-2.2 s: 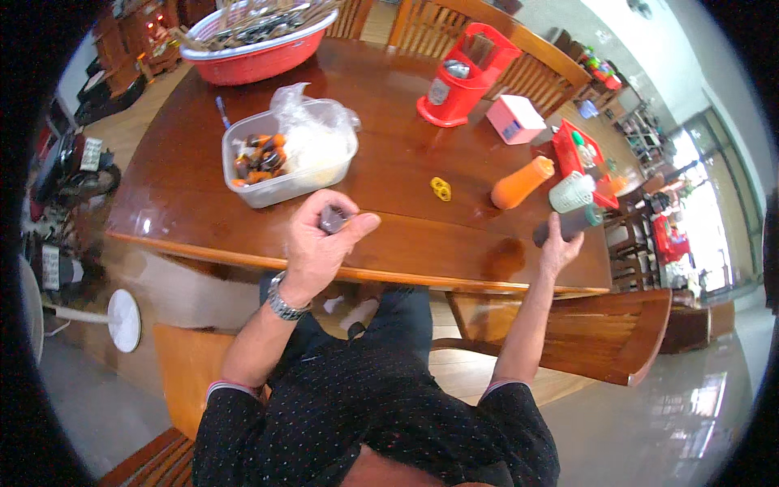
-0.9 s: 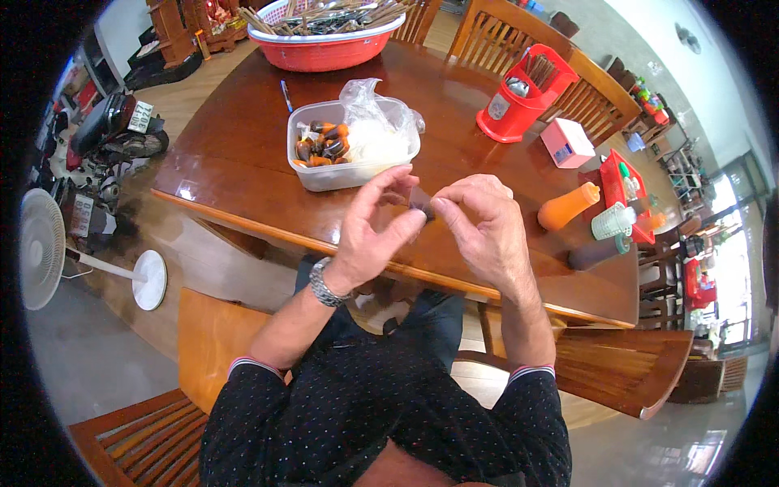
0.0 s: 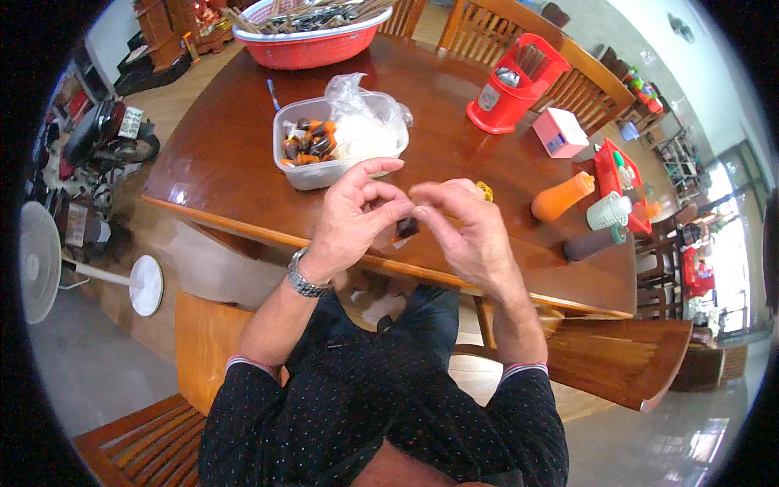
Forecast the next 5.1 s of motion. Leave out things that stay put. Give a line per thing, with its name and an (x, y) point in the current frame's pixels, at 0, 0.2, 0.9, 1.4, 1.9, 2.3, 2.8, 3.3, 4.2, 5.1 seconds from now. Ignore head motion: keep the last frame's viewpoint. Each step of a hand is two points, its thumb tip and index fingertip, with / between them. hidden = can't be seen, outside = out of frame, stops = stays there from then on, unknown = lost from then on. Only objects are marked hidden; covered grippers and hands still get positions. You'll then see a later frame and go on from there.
small clear plastic sauce pouch: (407, 226) (400, 221) (356, 209) (322, 200) (321, 177) (339, 166) (417, 216) (412, 151) (470, 194) (399, 223)
yellow rubber band: hidden hidden hidden (485, 194) (499, 188) (467, 184) (437, 186) (447, 186) (468, 195) hidden
left hand: (403, 200)/(407, 180) (397, 227)/(397, 194) (371, 219)/(363, 216) (318, 187)/(304, 183) (319, 155)/(308, 150) (344, 141)/(322, 145) (421, 199)/(438, 167) (431, 137)/(417, 137) (469, 174)/(451, 179) (369, 221)/(359, 228)
right hand: (421, 214)/(422, 205) (408, 211)/(409, 206) (489, 178)/(489, 175) (488, 188)/(490, 189) (505, 183)/(506, 186) (477, 183)/(478, 183) (449, 186)/(453, 182) (450, 259)/(452, 268) (469, 229)/(461, 232) (376, 234)/(358, 239)

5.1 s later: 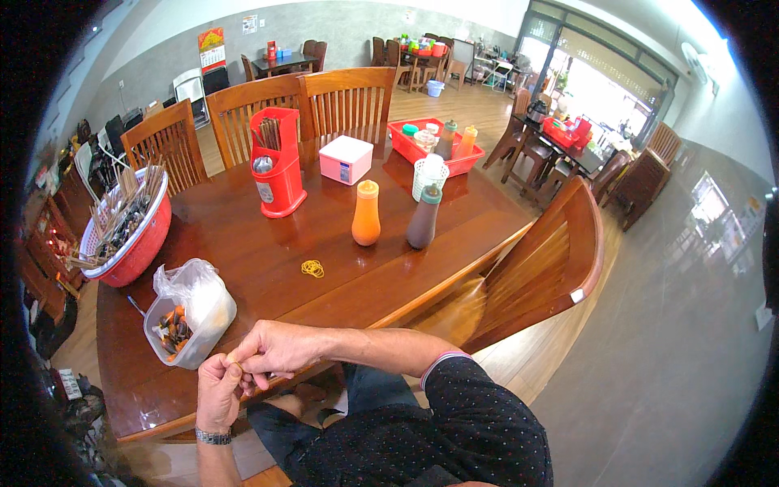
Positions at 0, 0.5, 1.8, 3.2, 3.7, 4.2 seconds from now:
small clear plastic sauce pouch: (241, 353) (245, 367) (242, 338) (237, 345) (164, 324) hidden
left hand: (235, 362)/(237, 371) (233, 359)/(235, 365) (224, 342)/(232, 331) (230, 351)/(220, 332) (170, 331)/(159, 316) (188, 299)/(166, 282)
right hand: (241, 368)/(236, 380) (251, 367)/(259, 370) (255, 364)/(223, 319) (266, 343)/(258, 339) (308, 312)/(306, 310) (230, 274)/(230, 271)

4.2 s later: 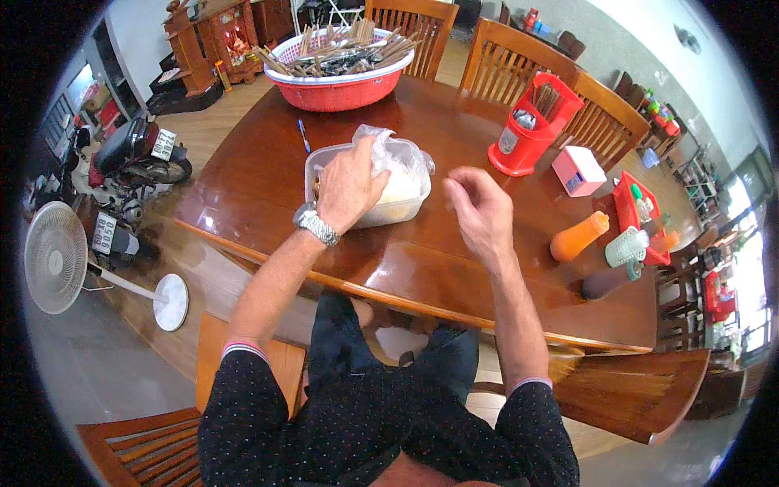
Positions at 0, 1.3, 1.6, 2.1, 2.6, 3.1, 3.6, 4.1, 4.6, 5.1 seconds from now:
small clear plastic sauce pouch: hidden hidden (423, 135) (506, 173) (435, 236) (434, 245) (438, 256) (433, 264) (453, 258) (451, 263)
large clear plastic bag of small pouches: (399, 168) (381, 169) (394, 168) stops
left hand: (382, 172)/(370, 139) (356, 178)/(336, 133) (383, 173)/(375, 146) (446, 211)/(455, 187) (431, 237)/(432, 229) (427, 253)/(423, 248) (431, 264)/(431, 249) (436, 271)/(435, 251) (432, 262)/(434, 248) (438, 268)/(441, 261)
right hand: (449, 187)/(447, 184) (406, 160)/(406, 156) (431, 133)/(430, 131) (524, 169)/(529, 171) (425, 246)/(433, 233) (426, 271)/(434, 235) (444, 277)/(449, 237) (450, 278)/(440, 264) (449, 282)/(451, 267) (451, 294)/(451, 268)

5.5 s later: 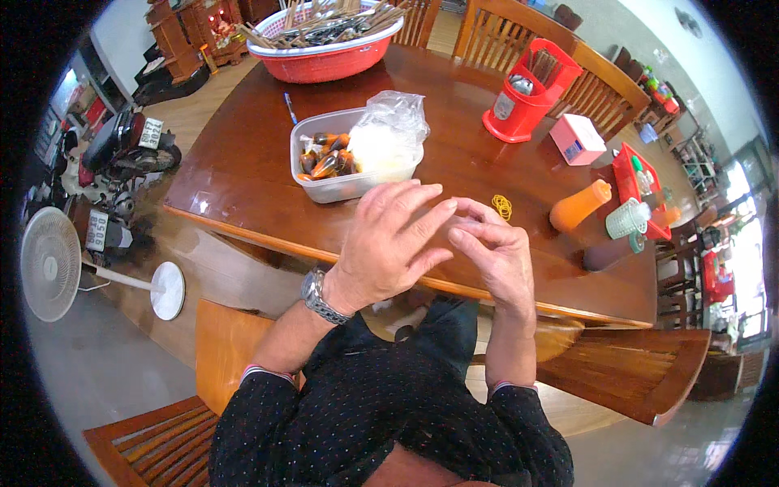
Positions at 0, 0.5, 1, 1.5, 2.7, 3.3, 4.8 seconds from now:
dark sauce squeeze bottle with green cap: (612, 252) (612, 252) (612, 252) (612, 252) (618, 230) (487, 200) (417, 184)
small clear plastic sauce pouch: (461, 222) (451, 211) (435, 222) (433, 224) (411, 219) (410, 226) (412, 219)
left hand: (438, 243)/(448, 207) (435, 219)/(441, 189) (433, 221)/(437, 199) (445, 225)/(437, 207) (434, 227)/(410, 205) (428, 226)/(412, 209) (444, 222)/(425, 210)
right hand: (453, 239)/(448, 231) (443, 224)/(437, 209) (428, 246)/(436, 214) (423, 256)/(431, 222) (591, 233)/(624, 224) (534, 207)/(503, 173) (507, 189)/(493, 163)

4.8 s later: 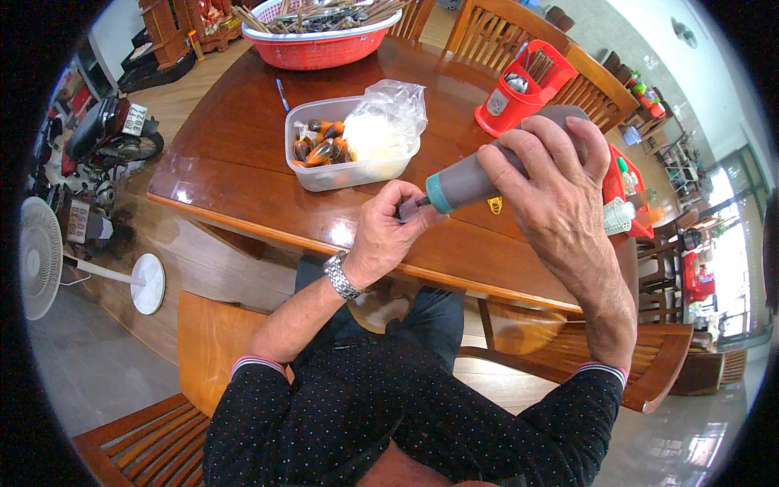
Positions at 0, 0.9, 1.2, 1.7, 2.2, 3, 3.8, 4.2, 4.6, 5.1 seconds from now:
dark sauce squeeze bottle with green cap: (493, 168) (608, 226) (604, 245) stops
orange sauce squeeze bottle: (569, 203) (569, 203) (569, 203) (569, 200) (528, 189) (499, 186) (501, 178) (499, 177) (489, 180) (566, 196)
small clear plastic sauce pouch: (409, 209) (392, 210) (396, 211) (400, 221) (404, 220) (417, 224) (420, 219) (419, 217) (411, 212) (404, 208)
left hand: (441, 213)/(422, 201) (430, 209)/(407, 199) (432, 212)/(408, 201) (437, 220)/(412, 208) (437, 220)/(416, 208) (432, 229)/(422, 211) (441, 225)/(428, 209) (446, 225)/(428, 207) (447, 217)/(424, 205) (441, 211)/(419, 201)
right hand: (510, 183)/(499, 157) (580, 216)/(599, 209) (587, 234)/(604, 245) (554, 192)/(589, 197) (546, 199)/(539, 164) (511, 209)/(478, 177) (511, 201)/(488, 166) (512, 198)/(482, 164) (513, 194)/(496, 152) (555, 188)/(571, 187)

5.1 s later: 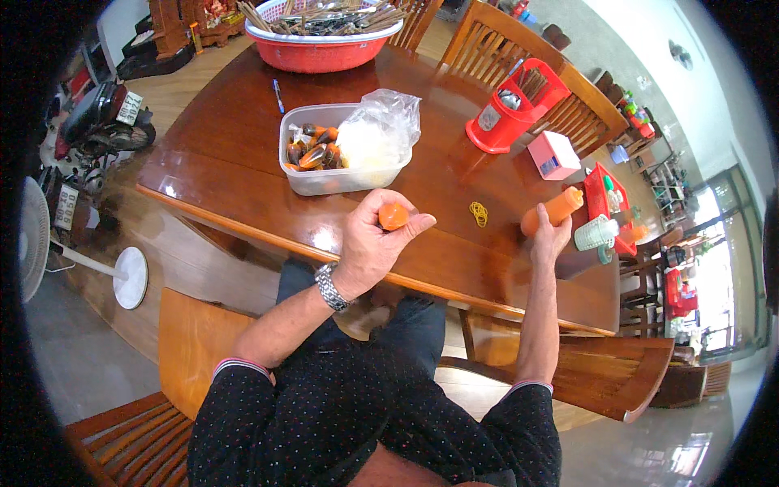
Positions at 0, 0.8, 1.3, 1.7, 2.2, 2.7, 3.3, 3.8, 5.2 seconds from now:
small clear plastic sauce pouch: (393, 217) (401, 221) (409, 215) (427, 219) (429, 223) (395, 221) (358, 218) (349, 195) (426, 213)
yellow rubber band: hidden hidden hidden hidden hidden hidden hidden (480, 212) (446, 207)
left hand: (430, 221)/(409, 211) (434, 223)/(417, 214) (435, 227)/(421, 192) (419, 202)/(425, 184) (428, 208)/(429, 170) (404, 236)/(405, 218) (365, 210)/(350, 208) (351, 180)/(334, 179) (439, 199)/(428, 193)
right hand: (541, 203)/(556, 203) (426, 243)/(434, 206) (431, 212)/(434, 205) (451, 207)/(453, 202) (445, 210)/(444, 203) (408, 226)/(410, 225) (480, 214)/(482, 211) (489, 211)/(489, 211) (454, 217)/(450, 222)

